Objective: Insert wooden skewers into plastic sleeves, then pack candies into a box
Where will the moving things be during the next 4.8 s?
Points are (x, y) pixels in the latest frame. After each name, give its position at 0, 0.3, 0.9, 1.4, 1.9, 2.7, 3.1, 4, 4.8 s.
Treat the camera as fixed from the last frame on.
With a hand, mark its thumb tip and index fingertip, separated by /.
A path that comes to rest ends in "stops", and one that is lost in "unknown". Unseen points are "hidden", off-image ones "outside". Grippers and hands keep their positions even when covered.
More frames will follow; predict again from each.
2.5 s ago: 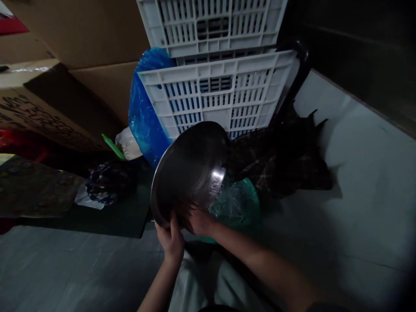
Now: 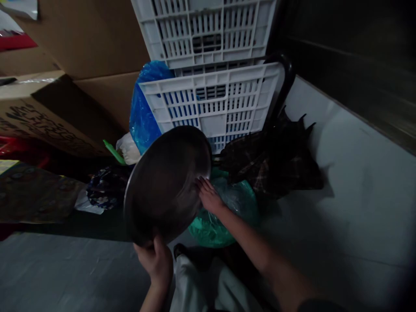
stainless steel bowl: (168, 185) (157, 188) (159, 195) (161, 197) (145, 208) (155, 215) (154, 211) (178, 229) (149, 248)
left hand: (156, 227)/(148, 229) (157, 232)/(141, 229) (146, 235)/(147, 230) (162, 234)/(162, 230) (164, 263)/(155, 246) (165, 271)/(157, 256) (160, 258)/(160, 248) (160, 269)/(161, 268) (132, 289)/(132, 298)
right hand: (204, 196)/(196, 187) (213, 195)/(211, 190) (215, 171)/(211, 174) (205, 222)/(200, 207) (216, 195)/(211, 183) (209, 198)/(203, 190) (163, 193)/(160, 179) (128, 219)/(100, 229) (205, 185)/(205, 179)

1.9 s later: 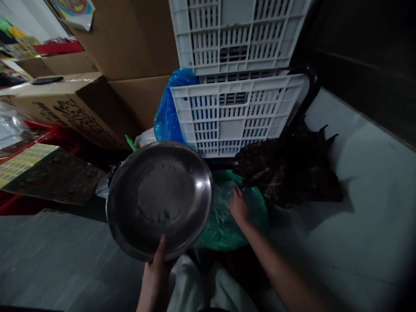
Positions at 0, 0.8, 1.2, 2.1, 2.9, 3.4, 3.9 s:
stainless steel bowl: (160, 200) (168, 208) (168, 204) (188, 223) (161, 237) hidden hidden
left hand: (174, 253)/(167, 236) (174, 261)/(168, 245) (172, 248)/(171, 238) (170, 257)/(171, 258) (145, 272)/(144, 280) unknown
right hand: (225, 196)/(221, 184) (219, 198)/(213, 190) (177, 188)/(175, 175) (147, 208)/(124, 213) (215, 186)/(215, 180) (187, 178)/(186, 180) (223, 191)/(222, 193)

